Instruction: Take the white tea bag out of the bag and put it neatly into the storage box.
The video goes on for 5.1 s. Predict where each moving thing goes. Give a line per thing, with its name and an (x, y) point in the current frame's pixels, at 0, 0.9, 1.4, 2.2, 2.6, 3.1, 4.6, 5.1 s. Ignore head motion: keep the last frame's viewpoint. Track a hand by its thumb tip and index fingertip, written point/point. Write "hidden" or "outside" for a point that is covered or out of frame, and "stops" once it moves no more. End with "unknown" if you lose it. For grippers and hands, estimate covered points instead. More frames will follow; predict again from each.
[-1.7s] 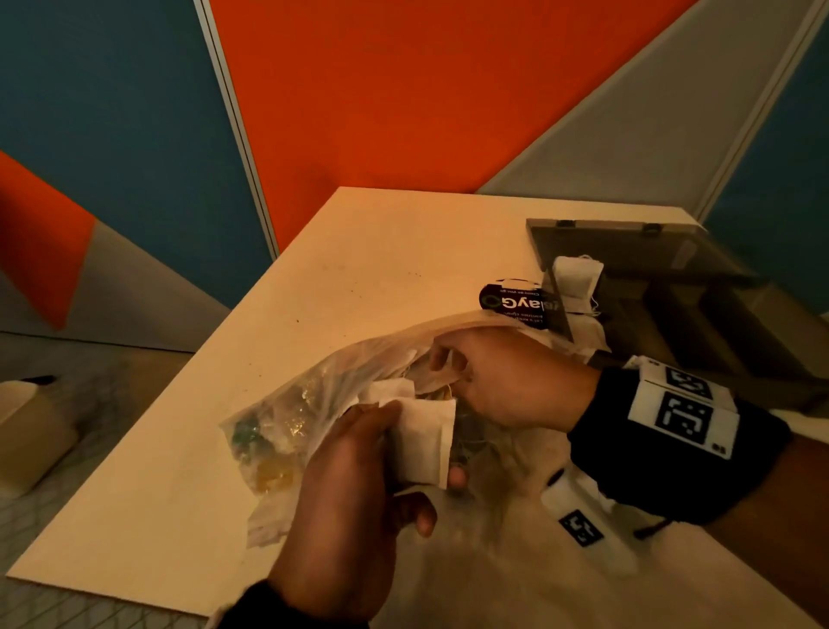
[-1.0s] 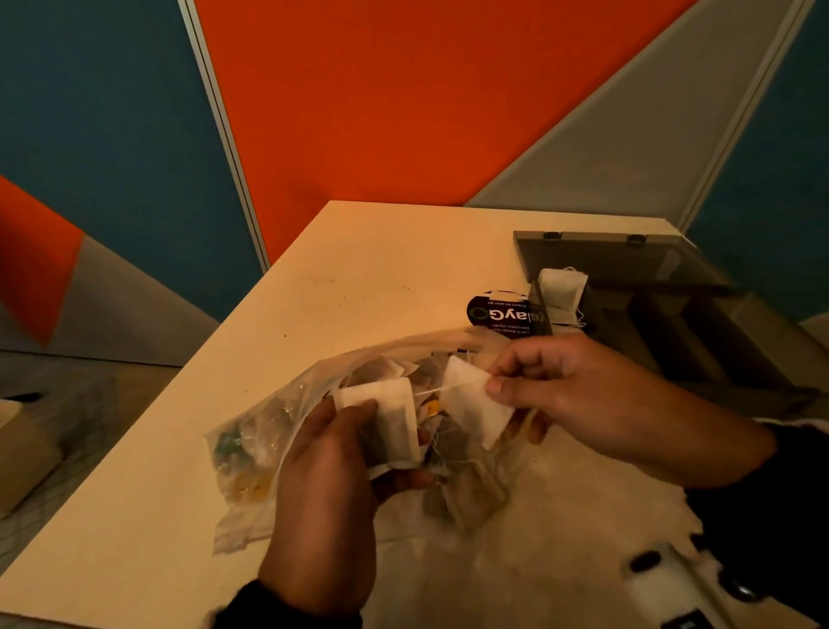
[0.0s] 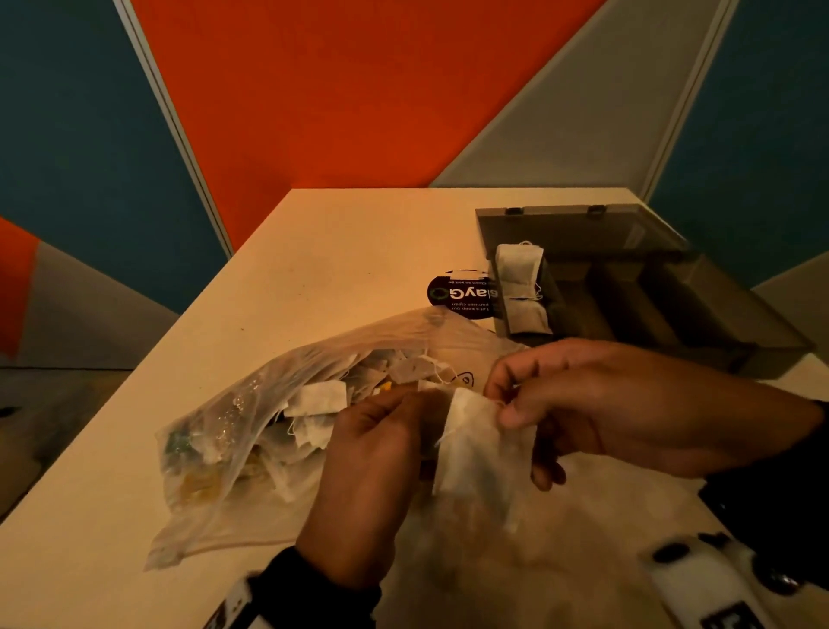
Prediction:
white tea bag: (414, 433) (431, 451) (438, 452) (487, 438) (524, 446) (552, 209) (523, 309) (523, 282)
white tea bag: (482, 454) (473, 436) (473, 439) (498, 438) (533, 447) (568, 210) (528, 312) (525, 286)
left hand: (450, 386)/(488, 393) (442, 390)/(469, 393) (450, 388)/(473, 388) (492, 393)/(531, 411) (521, 384)/(565, 414) (470, 369)/(483, 366) unknown
right hand: (492, 423)/(487, 434) (474, 346)/(465, 357) (551, 307)/(544, 305) (496, 403)/(503, 402) (505, 410)/(506, 406) (560, 197)/(570, 192) (524, 307)/(527, 299) (523, 264)/(524, 268)

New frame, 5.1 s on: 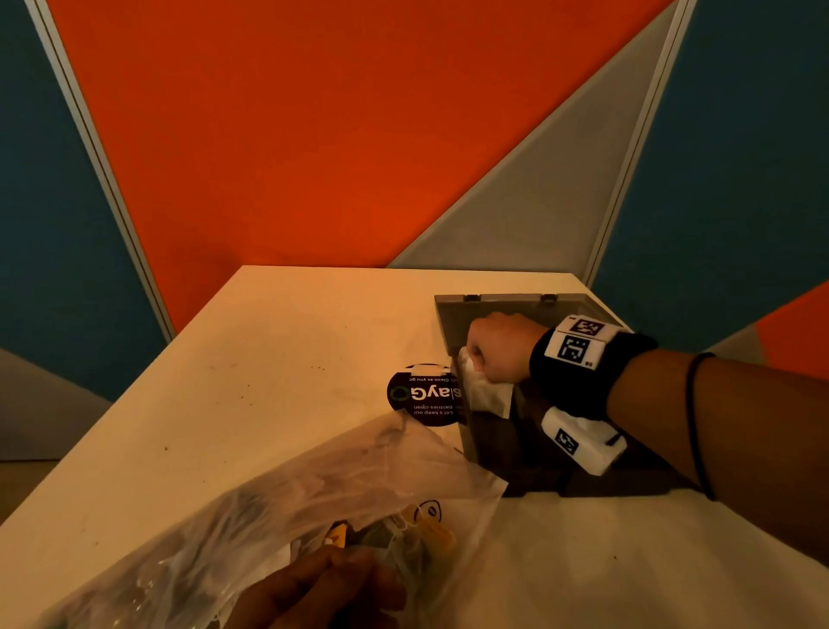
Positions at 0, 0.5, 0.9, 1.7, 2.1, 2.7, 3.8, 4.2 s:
white tea bag: hidden hidden hidden (296, 490) (363, 569) outside outside outside
right hand: (486, 366)/(487, 370) (495, 345)/(481, 337) (379, 614)/(346, 586) (310, 465)/(313, 470) (376, 528)/(380, 541) (488, 608)/(481, 624) outside (503, 592)/(508, 617)

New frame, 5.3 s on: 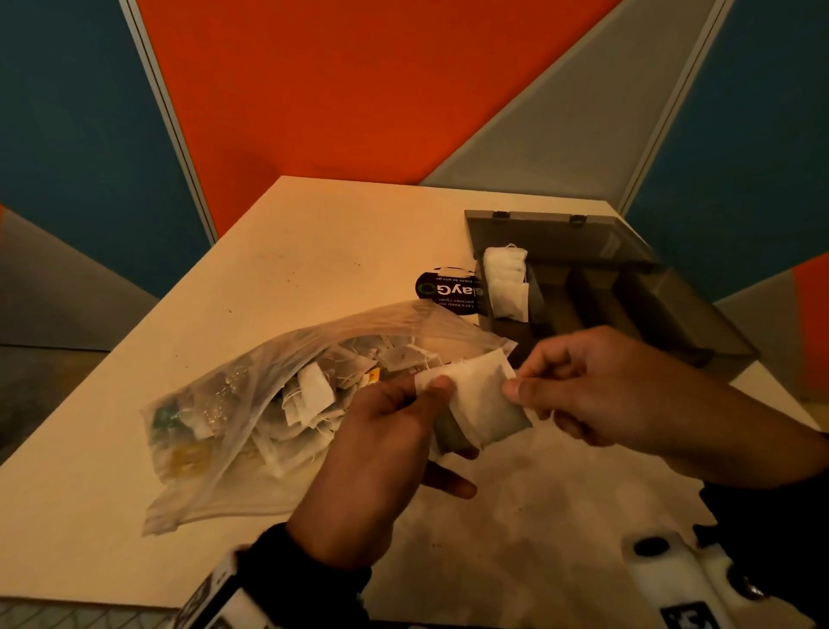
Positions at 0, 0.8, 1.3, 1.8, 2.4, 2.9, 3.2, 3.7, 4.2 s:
white tea bag: (475, 401) (496, 430) (525, 254) (518, 304) (512, 305) stops
white tea bag: hidden hidden hidden hidden hidden hidden hidden (340, 364) (324, 330)
left hand: (452, 373)/(475, 378) (479, 409)/(506, 419) (442, 382)/(452, 376) (405, 388)/(416, 377) (378, 351)/(387, 316) (330, 340)/(326, 278) (322, 367)/(317, 291) (314, 387)/(293, 316) (313, 365)/(292, 312)
right hand: (495, 380)/(503, 393) (477, 391)/(480, 396) (526, 231)/(529, 237) (513, 286)/(516, 289) (510, 294)/(514, 287) (428, 306)/(440, 307) (385, 392)/(358, 358) (335, 407)/(315, 350) (320, 349)/(336, 352)

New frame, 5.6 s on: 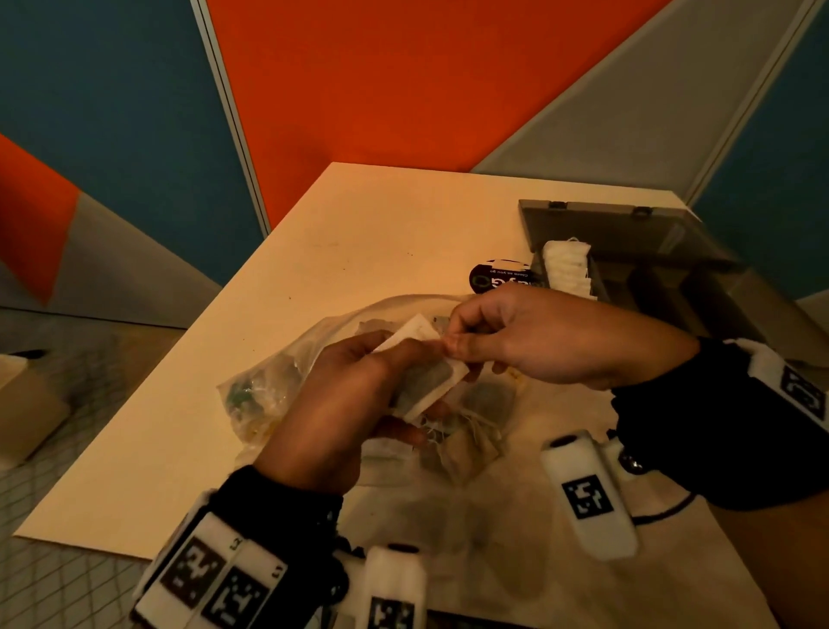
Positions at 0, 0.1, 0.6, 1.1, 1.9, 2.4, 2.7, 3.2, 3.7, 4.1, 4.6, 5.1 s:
white tea bag: (422, 367) (433, 370) (413, 381) (399, 373) (464, 388) (461, 376) (482, 399) (499, 406) (505, 420) (507, 414) (501, 422) (524, 448)
white tea bag: hidden hidden (481, 392) (473, 377) (546, 412) (559, 483) (625, 463) (516, 402) (519, 422) (517, 415) (508, 423) (532, 450)
left hand: (437, 342)/(447, 347) (445, 347)/(457, 357) (407, 341)/(415, 352) (386, 355)/(407, 353) (452, 369)/(478, 366) (446, 358)/(479, 357) (470, 371)/(482, 373) (525, 413)/(550, 414) (512, 417)/(526, 402) (513, 400)/(533, 393) (502, 400)/(519, 395) (530, 421)/(556, 429)
right hand: (437, 340)/(440, 364) (446, 344)/(451, 366) (566, 351)/(582, 375) (477, 373)/(474, 359) (556, 402)/(539, 399) (546, 447)/(535, 406) (607, 410)/(609, 377) (507, 375)/(518, 326) (563, 378)/(545, 341) (542, 396)/(549, 421) (581, 386)/(584, 399) (531, 421)/(523, 421)

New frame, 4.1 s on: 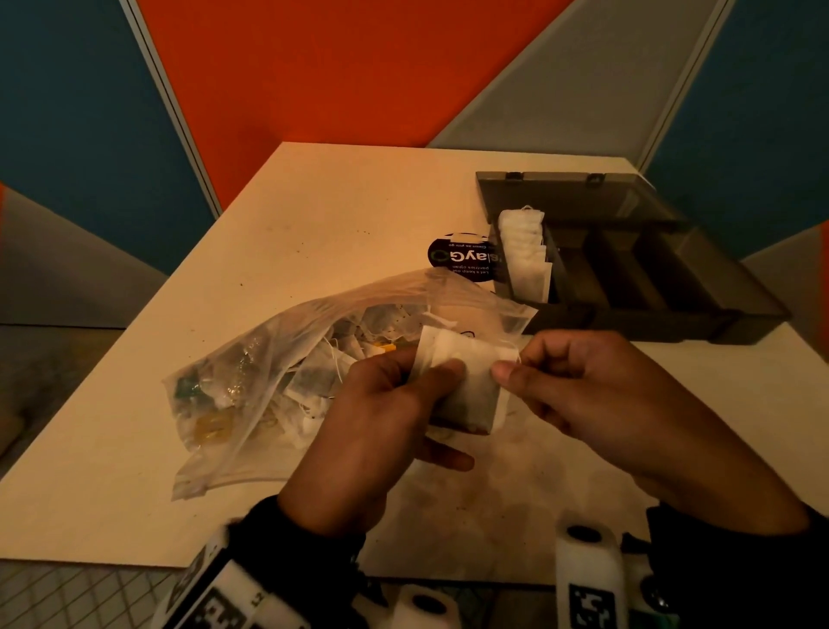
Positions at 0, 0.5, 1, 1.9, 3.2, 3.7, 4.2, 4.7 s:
white tea bag: (456, 380) (451, 388) (473, 412) (544, 269) (526, 273) stops
white tea bag: (465, 380) (458, 388) (479, 413) (549, 271) (528, 278) stops
white tea bag: hidden hidden hidden hidden (406, 321) (379, 314) (412, 360) (371, 354)
left hand: (461, 366)/(481, 357) (451, 367)/(469, 361) (478, 385)/(504, 391) (399, 331)/(380, 267) (362, 330)/(339, 258) (357, 329)/(351, 291) (396, 344)/(411, 365) (344, 316)/(371, 341)
right hand: (490, 360)/(498, 384) (529, 348)/(533, 360) (477, 385)/(470, 385) (548, 254)/(545, 252) (413, 334)/(383, 308) (383, 303)/(384, 303) (406, 342)/(408, 345) (478, 412)/(486, 419)

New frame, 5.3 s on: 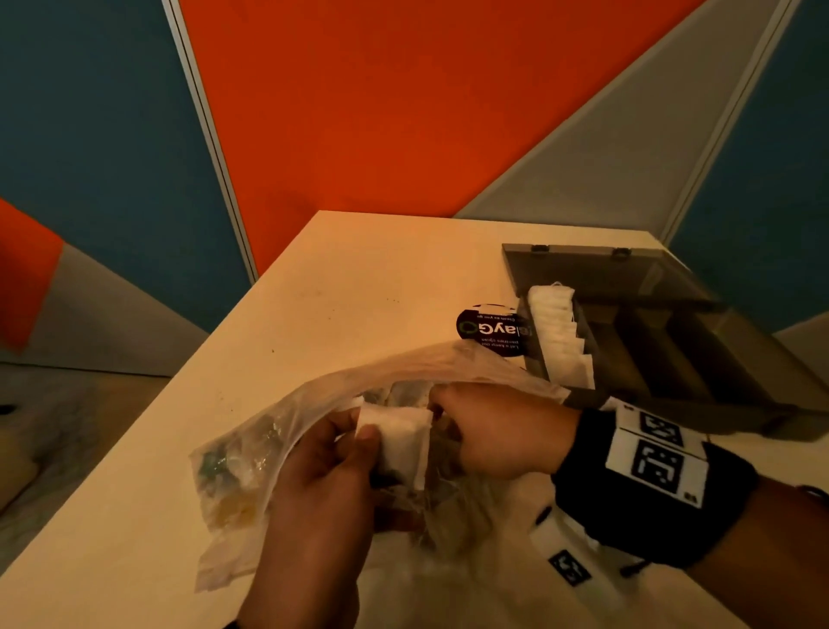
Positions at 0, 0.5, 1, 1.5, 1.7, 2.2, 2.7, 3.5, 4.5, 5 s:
white tea bag: (395, 445) (384, 418) (440, 451) (469, 485) (463, 477) (476, 485) (489, 485) (509, 498) (581, 343) (568, 366)
white tea bag: hidden (462, 430) (507, 507) (508, 497) (491, 482) (506, 483) (506, 482) (518, 503) (588, 346) (573, 370)
left hand: (373, 422)/(392, 410) (366, 398)/(384, 384) (428, 426)/(450, 427) (483, 457)/(502, 474) (471, 443)/(490, 459) (480, 446)/(500, 459) (486, 446)/(512, 446) (509, 441)/(543, 463) (445, 429)/(448, 403) (438, 416)/(427, 378)
right hand: (439, 467)/(440, 437) (451, 409)/(455, 413) (479, 473)/(473, 482) (492, 469)/(477, 441) (533, 474)/(513, 450) (591, 446)/(592, 440) (519, 479)/(532, 482) (504, 456)/(520, 454) (593, 332)/(597, 336) (569, 369)/(582, 369)

